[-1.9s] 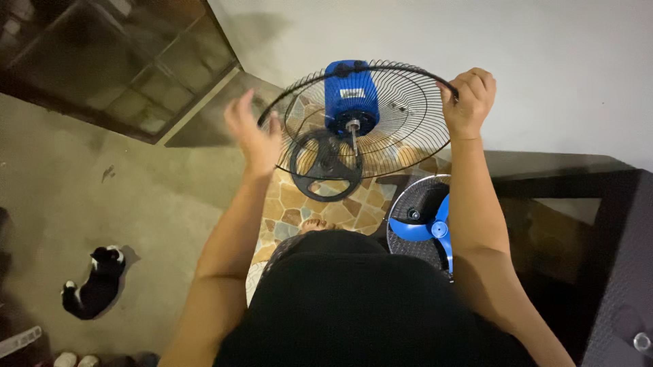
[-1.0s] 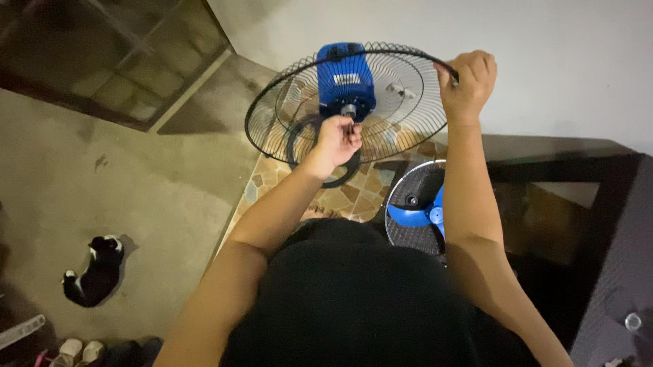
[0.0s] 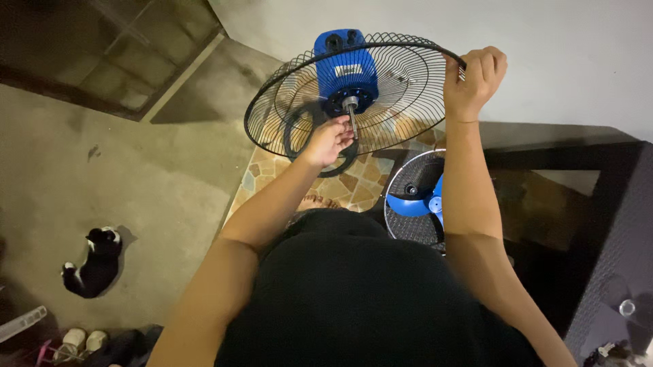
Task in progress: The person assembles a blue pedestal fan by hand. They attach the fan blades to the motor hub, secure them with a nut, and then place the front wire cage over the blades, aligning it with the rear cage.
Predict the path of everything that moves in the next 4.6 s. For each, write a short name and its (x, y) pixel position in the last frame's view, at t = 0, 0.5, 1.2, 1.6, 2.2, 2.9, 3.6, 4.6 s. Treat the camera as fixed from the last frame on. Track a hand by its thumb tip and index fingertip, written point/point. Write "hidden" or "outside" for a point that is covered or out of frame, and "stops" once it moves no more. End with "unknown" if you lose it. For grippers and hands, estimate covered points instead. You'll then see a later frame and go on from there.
black notched locking ring: hidden hidden (460, 127) (456, 135) (389, 132) (360, 128) (349, 126) (344, 102)
left hand: (343, 125)/(348, 118) (349, 119)/(352, 120) (348, 119)/(352, 119) (349, 117)/(353, 118) (350, 115)/(357, 117) (346, 113)/(352, 114) (343, 111)/(350, 113) (328, 102)/(339, 100)
right hand: (445, 52)/(460, 60) (447, 53)/(457, 58) (494, 125)/(494, 79) (487, 126)/(475, 95) (389, 133)/(388, 109) (365, 129)/(366, 116) (350, 142)/(353, 117) (340, 117)/(357, 98)

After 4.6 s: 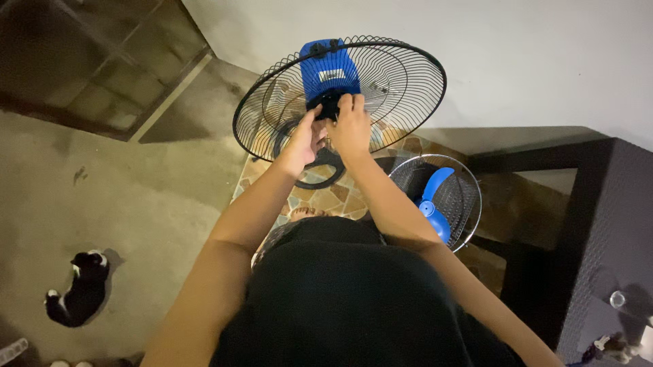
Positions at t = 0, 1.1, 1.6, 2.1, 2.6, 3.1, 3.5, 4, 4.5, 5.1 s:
black wire rear fan cage: (339, 100) (336, 101) (336, 107) (338, 109) (335, 118) (336, 121) (338, 125) stops
black notched locking ring: (330, 108) (332, 107) (334, 111) (334, 114) (333, 115) (336, 121) (338, 121) stops
left hand: (315, 109)/(326, 107) (328, 117)/(335, 122) (327, 124)/(334, 128) (330, 120)/(332, 128) (328, 126)/(333, 127) (330, 129)/(337, 137) (329, 134)/(334, 136) stops
right hand: (327, 123)/(342, 103) (343, 105)/(334, 115) (323, 118)/(353, 113) (346, 111)/(351, 119) (337, 118)/(350, 126) (351, 119)/(339, 137) (334, 122)/(355, 129) stops

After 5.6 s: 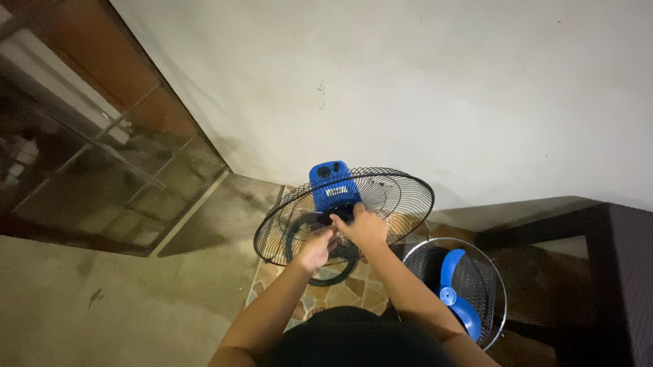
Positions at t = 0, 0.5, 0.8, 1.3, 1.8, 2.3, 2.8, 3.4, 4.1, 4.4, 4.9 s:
left hand: (333, 225)/(339, 225) (336, 221)/(341, 226) (336, 224)/(342, 223) (337, 232)/(342, 224) (333, 239)/(343, 222) (332, 241)/(346, 224) (331, 240)/(344, 223) (330, 240)/(345, 222) (334, 227)/(344, 226) (340, 226)/(346, 228) (342, 231)/(349, 226)
right hand: (334, 218)/(360, 218) (353, 215)/(356, 223) (338, 215)/(358, 214) (332, 221)/(359, 216) (334, 215)/(358, 222) (354, 207)/(340, 224) (336, 211)/(359, 217) (352, 205)/(350, 216) (332, 211)/(357, 221) (340, 207)/(348, 217) (349, 204)/(340, 220)

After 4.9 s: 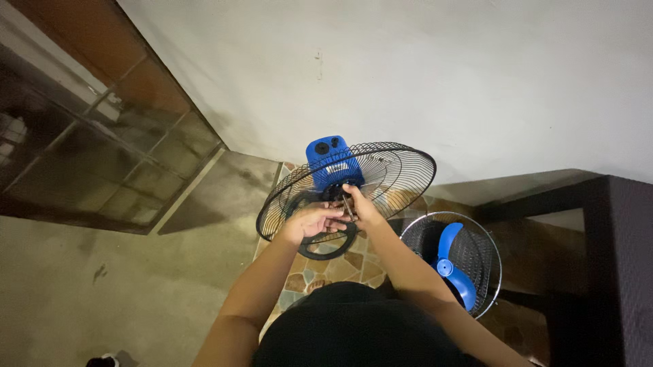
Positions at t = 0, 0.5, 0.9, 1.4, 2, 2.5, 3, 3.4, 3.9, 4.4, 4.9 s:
black wire rear fan cage: (346, 193) (343, 189) (344, 189) (343, 191) (340, 192) (339, 193) (340, 194) (283, 173) stops
blue three-blade fan propeller: (444, 267) (444, 267) (444, 267) (444, 267) (444, 267) (444, 267) (444, 267) (444, 267) (444, 267) (444, 267) (459, 275)
left hand: (339, 212)/(346, 207) (333, 212)/(340, 206) (330, 213)/(337, 209) (328, 214)/(333, 207) (327, 214)/(335, 205) (328, 215)/(337, 204) (331, 215)/(341, 205) (335, 217)/(346, 209) (411, 284)/(410, 288) (454, 278)/(449, 281) (450, 281)/(448, 269)
right hand: (346, 185)/(337, 201) (343, 184)/(345, 196) (345, 185)/(346, 199) (349, 188)/(341, 198) (352, 187)/(334, 202) (353, 189)/(334, 203) (356, 188)/(333, 202) (368, 198)/(356, 206) (443, 277)/(438, 274) (484, 295)/(479, 300) (492, 275)/(489, 280)

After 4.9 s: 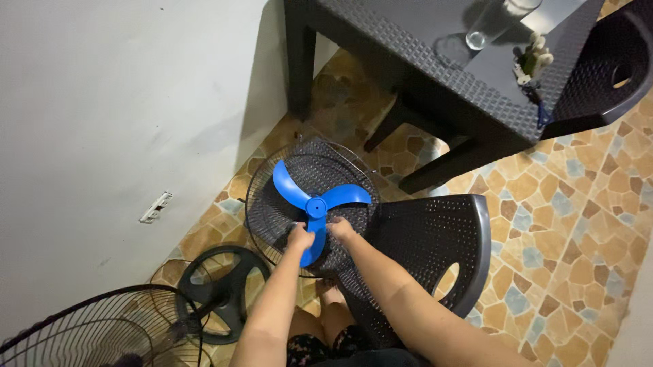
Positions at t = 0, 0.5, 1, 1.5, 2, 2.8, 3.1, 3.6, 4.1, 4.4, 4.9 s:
black wire rear fan cage: (97, 342) (97, 342) (97, 342) (97, 342) (97, 342) (126, 308) (128, 308) (123, 312) (126, 317) (124, 318) (118, 319)
blue three-blade fan propeller: (316, 208) (315, 203) (274, 191) (96, 268) outside outside outside outside outside outside outside
left hand: (315, 227)/(304, 217) (306, 234)/(307, 225) (262, 258)/(262, 245) outside outside outside outside outside outside outside outside
right hand: (309, 214)/(318, 208) (308, 221)/(310, 219) (281, 232)/(277, 219) outside/(44, 359) outside outside outside outside outside outside outside

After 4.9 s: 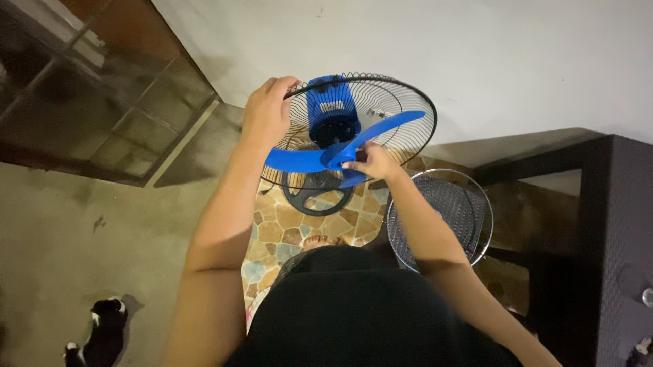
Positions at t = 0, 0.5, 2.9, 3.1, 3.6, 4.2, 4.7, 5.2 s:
black wire rear fan cage: (342, 131) (345, 136) (324, 147) stops
blue three-blade fan propeller: (339, 158) (338, 158) (316, 168) stops
round black blade cap nut: hidden hidden (398, 242) (392, 252) (398, 208) (468, 147) (401, 176) (420, 196)
right hand: (348, 167)/(349, 153) (350, 165)/(352, 141) (403, 239)/(403, 234) (402, 243)/(403, 241) (416, 209)/(409, 200) (473, 165)/(472, 141) (403, 199)/(435, 178) (404, 230)/(482, 212)

